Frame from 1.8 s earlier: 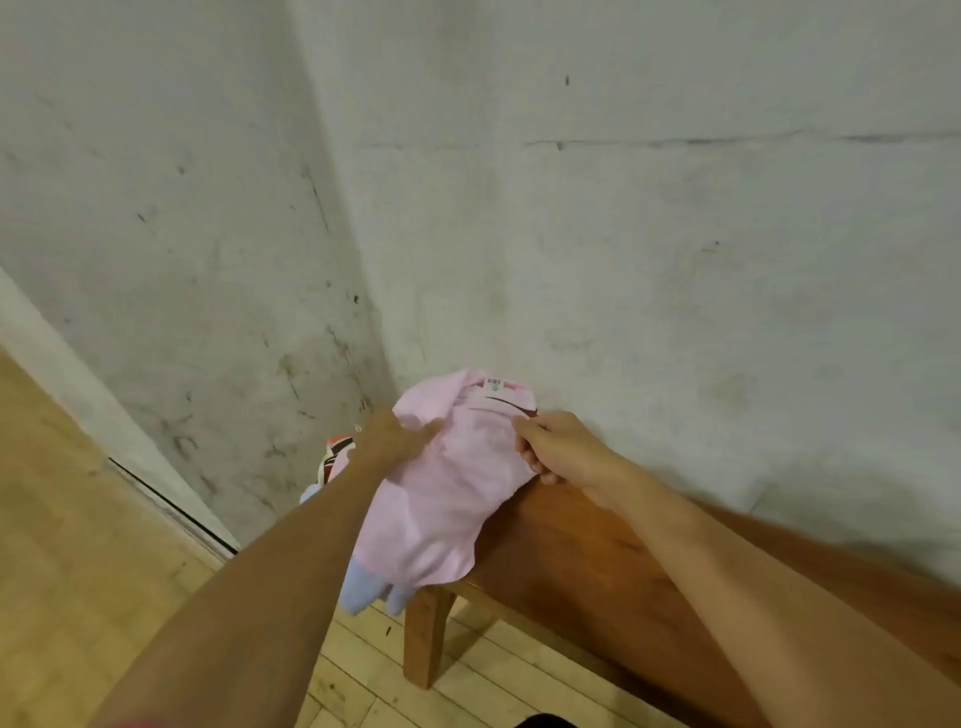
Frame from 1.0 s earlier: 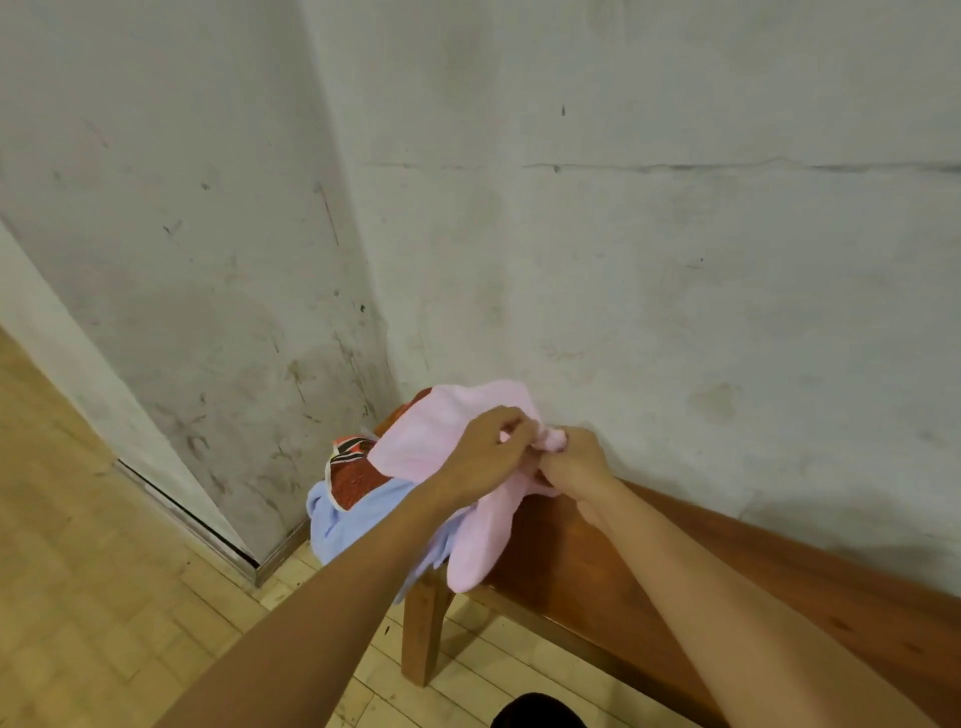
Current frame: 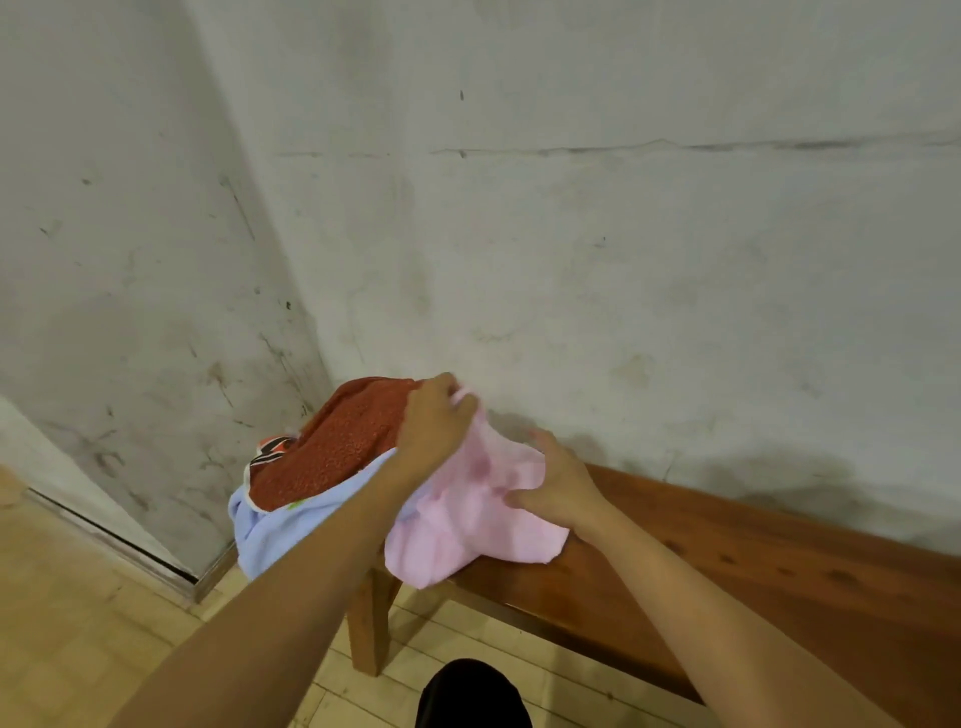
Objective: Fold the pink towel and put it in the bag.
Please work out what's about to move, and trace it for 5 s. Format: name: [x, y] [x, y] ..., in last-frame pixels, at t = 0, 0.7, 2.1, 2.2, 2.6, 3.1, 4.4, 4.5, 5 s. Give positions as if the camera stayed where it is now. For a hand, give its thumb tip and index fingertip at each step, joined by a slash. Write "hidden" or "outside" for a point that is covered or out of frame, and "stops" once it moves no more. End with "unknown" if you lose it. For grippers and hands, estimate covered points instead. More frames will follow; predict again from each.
light pink towel: [473, 503] [596, 542] [647, 547] [644, 548] [644, 543] [641, 542] [648, 529] stops
light blue striped towel: [303, 522] [303, 522] [367, 527] [350, 534] [368, 503] [379, 503] [369, 490] [366, 491] [379, 500]
left hand: [462, 397]/[458, 410] [586, 562]/[575, 531] [438, 520]/[436, 464] [433, 527]/[410, 476] [337, 424]/[334, 425] [378, 433]/[367, 441] [348, 414]/[335, 427] [352, 417]/[341, 416] [400, 471]/[396, 418]
right hand: [501, 494]/[525, 434] [706, 587]/[675, 521] [742, 631]/[773, 597] [743, 630]/[774, 597] [744, 628]/[758, 593] [740, 614]/[743, 581] [589, 550]/[587, 540] [592, 550]/[591, 544] [629, 604]/[623, 540]

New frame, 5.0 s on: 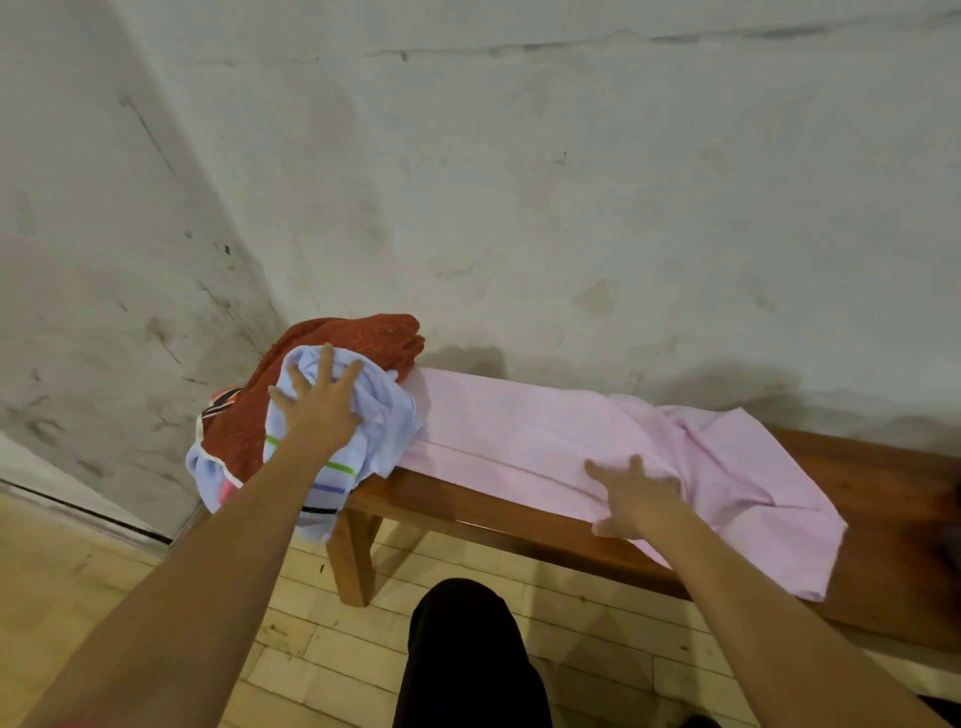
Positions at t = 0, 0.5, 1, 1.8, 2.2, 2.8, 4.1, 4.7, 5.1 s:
light pink towel: [616, 447] [658, 464] [658, 469] [646, 492] [623, 498] [629, 478] [649, 519] [639, 505] [662, 518]
light blue striped towel: [345, 443] [352, 446] [332, 428] [332, 428] [332, 428] [332, 428] [332, 428] [332, 428] hidden
left hand: [364, 412]/[356, 358] [374, 407]/[364, 360] [508, 462]/[505, 429] [549, 488]/[500, 431] [500, 503]/[444, 428] [627, 483]/[598, 432] [665, 483]/[633, 428] [649, 459]/[622, 410] [694, 465]/[661, 416]
right hand: [597, 515]/[591, 458] [719, 526]/[694, 471] [666, 529]/[678, 483] [688, 521]/[709, 467] [763, 481]/[768, 464] [828, 494]/[826, 503] [811, 479]/[857, 461] [820, 453]/[856, 435] [843, 503]/[847, 488]

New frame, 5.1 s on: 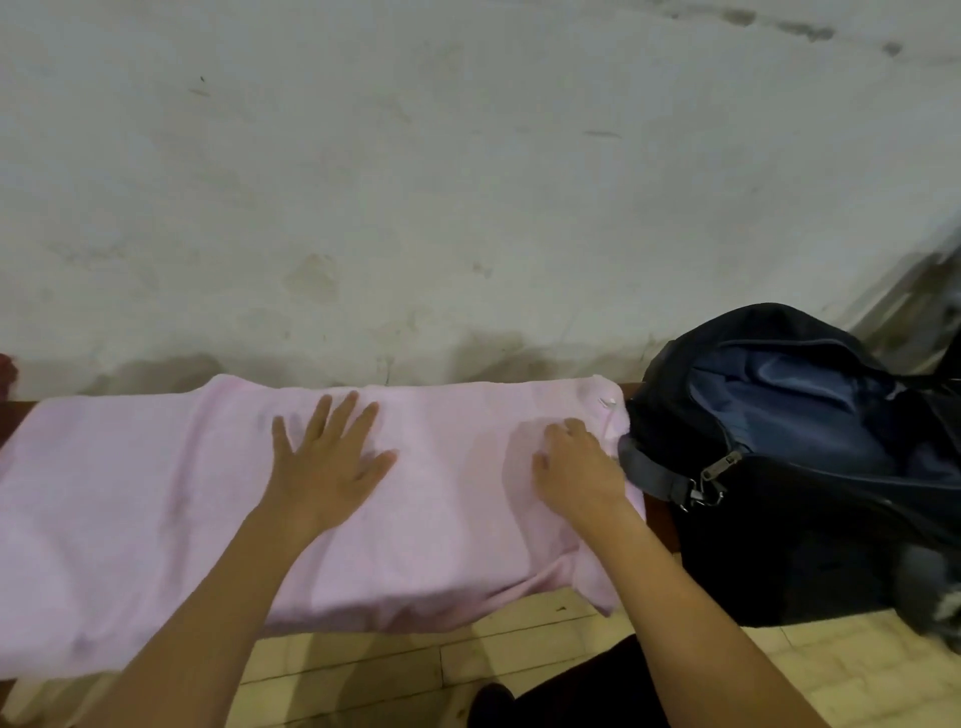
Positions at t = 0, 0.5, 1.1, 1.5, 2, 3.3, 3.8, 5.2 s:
light pink towel: [383, 518] [367, 549] [329, 552] [332, 556] [336, 552] [313, 477] [314, 481] [349, 504]
left hand: [401, 448]/[372, 399] [404, 505]/[385, 435] [393, 496]/[366, 420] [426, 519]/[401, 430] [438, 508]/[422, 424] [443, 510]/[440, 432] [452, 511]/[443, 433] [182, 440]/[127, 402]
right hand: [544, 447]/[549, 431] [620, 483]/[600, 467] [532, 458]/[537, 426] [508, 475]/[535, 430] [536, 470]/[562, 431] [581, 399]/[601, 379] [610, 490]/[597, 476] [453, 450]/[476, 408]

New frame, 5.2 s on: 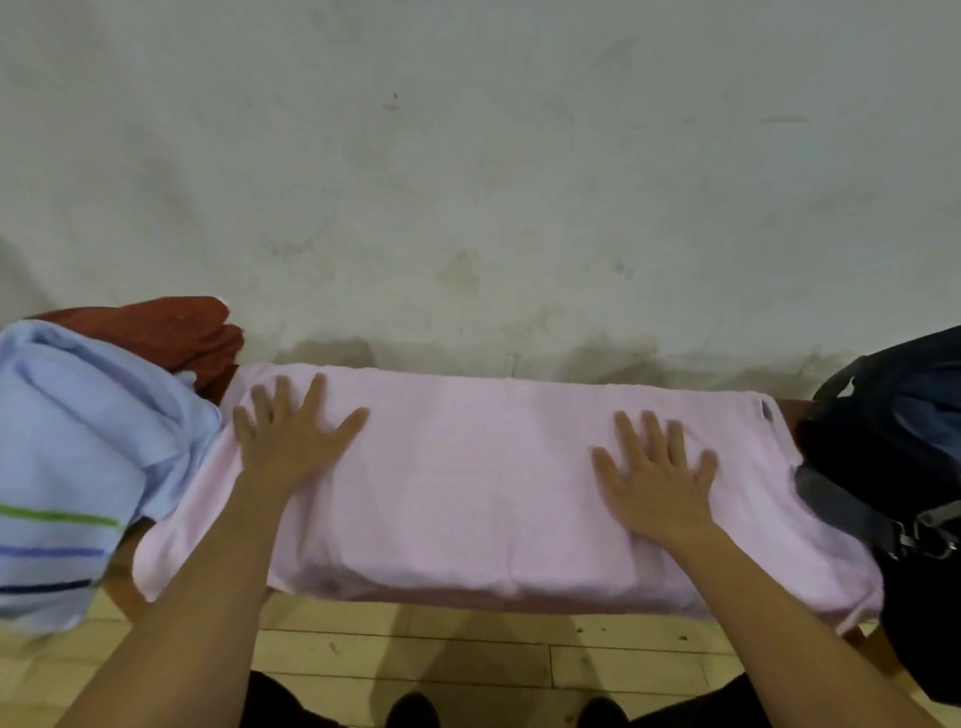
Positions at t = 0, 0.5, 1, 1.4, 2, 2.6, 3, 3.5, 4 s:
light pink towel: [495, 488] [496, 488] [503, 486] [476, 490] [504, 488] [506, 479] [499, 493] [478, 529] [496, 379]
left hand: [361, 410]/[319, 374] [334, 409]/[250, 383] [307, 408]/[245, 384] [319, 471]/[222, 424] [495, 479]/[451, 491] [486, 502]/[475, 485] [449, 454]/[452, 455] [407, 499]/[384, 485] [290, 219]/[340, 223]
right hand: [601, 450]/[623, 410] [579, 449]/[606, 405] [563, 453]/[588, 406] [467, 513]/[478, 441] [546, 430]/[530, 399] [501, 430]/[479, 421] [535, 392]/[528, 393] [528, 454]/[589, 458] [684, 203]/[638, 204]

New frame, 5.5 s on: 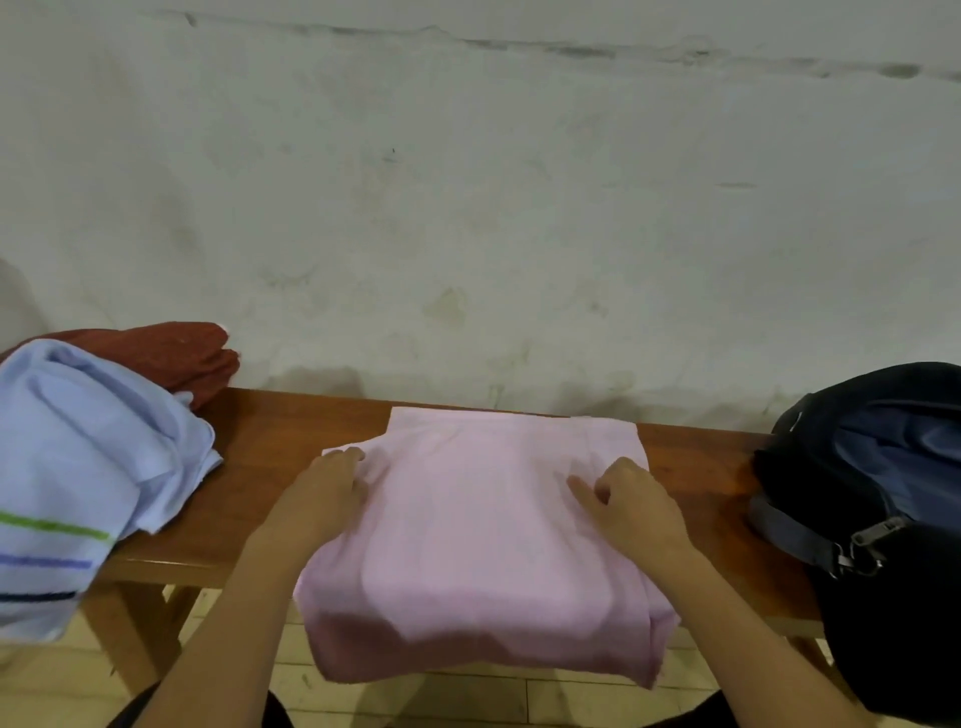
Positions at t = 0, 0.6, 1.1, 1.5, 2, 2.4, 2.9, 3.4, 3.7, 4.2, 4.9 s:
light pink towel: [488, 540] [483, 557] [503, 550] [492, 570] [495, 565] [494, 567] [499, 568] [496, 572] [496, 576] [491, 556] [470, 520]
left hand: [360, 479]/[362, 454] [353, 496]/[337, 485] [397, 470]/[399, 481] [390, 473]/[391, 478] [377, 470]/[379, 460] [369, 472]/[369, 472] [368, 471]/[366, 460] [354, 491]/[359, 488] [352, 484]/[355, 486] [351, 452]/[349, 459] [287, 359]/[288, 363]
right hand: [575, 473]/[608, 514] [580, 493]/[581, 492] [626, 483]/[620, 479] [557, 496]/[571, 505] [589, 491]/[597, 483] [618, 479]/[615, 493] [621, 482]/[612, 469] [612, 489]/[610, 486] [612, 474]/[617, 476] [627, 447]/[629, 445] [628, 373]/[640, 387]

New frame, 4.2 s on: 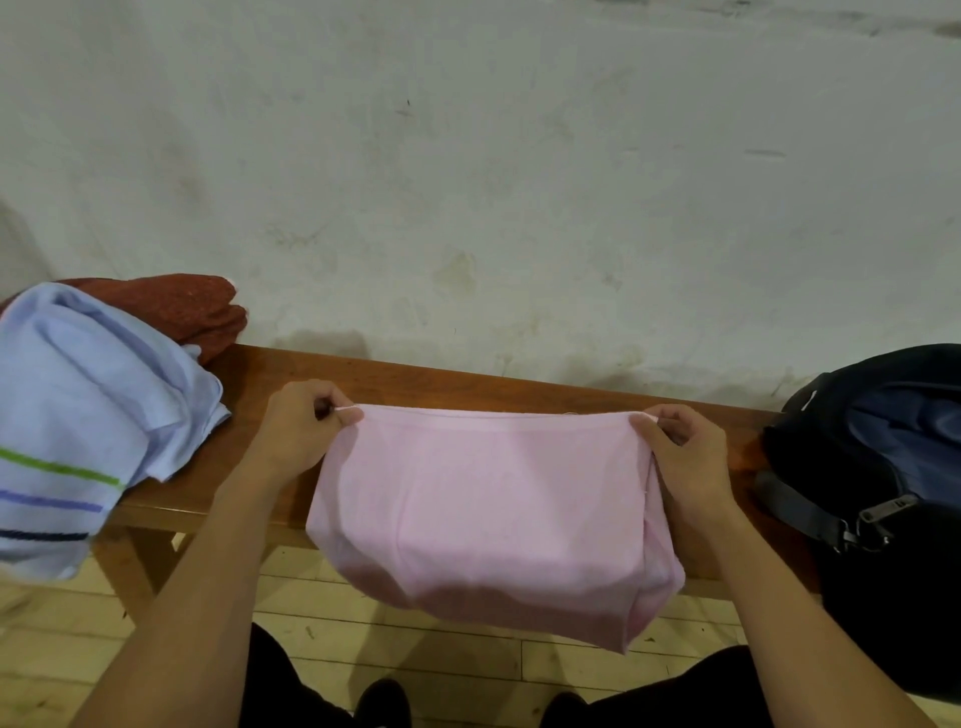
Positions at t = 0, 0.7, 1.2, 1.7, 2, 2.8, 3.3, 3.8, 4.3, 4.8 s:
light pink towel: [495, 518] [477, 481] [484, 341] [504, 324] [517, 329] [509, 415] [500, 492] [497, 470] [494, 504] [494, 493]
left hand: [359, 411]/[357, 418] [297, 312]/[298, 316] [226, 99]/[234, 116] [278, 143]/[276, 169] [313, 153]/[318, 169] [334, 368]/[341, 370] [347, 433]/[347, 446] [367, 396]/[375, 399] [368, 418]/[370, 428] [360, 402]/[366, 405]
right hand: [636, 418]/[639, 416] [645, 340]/[655, 356] [765, 138]/[756, 144] [787, 161]/[773, 182] [760, 170]/[753, 191] [686, 395]/[693, 414] [667, 483]/[667, 494] [635, 429]/[634, 435] [629, 441]/[628, 449] [630, 427]/[628, 428]

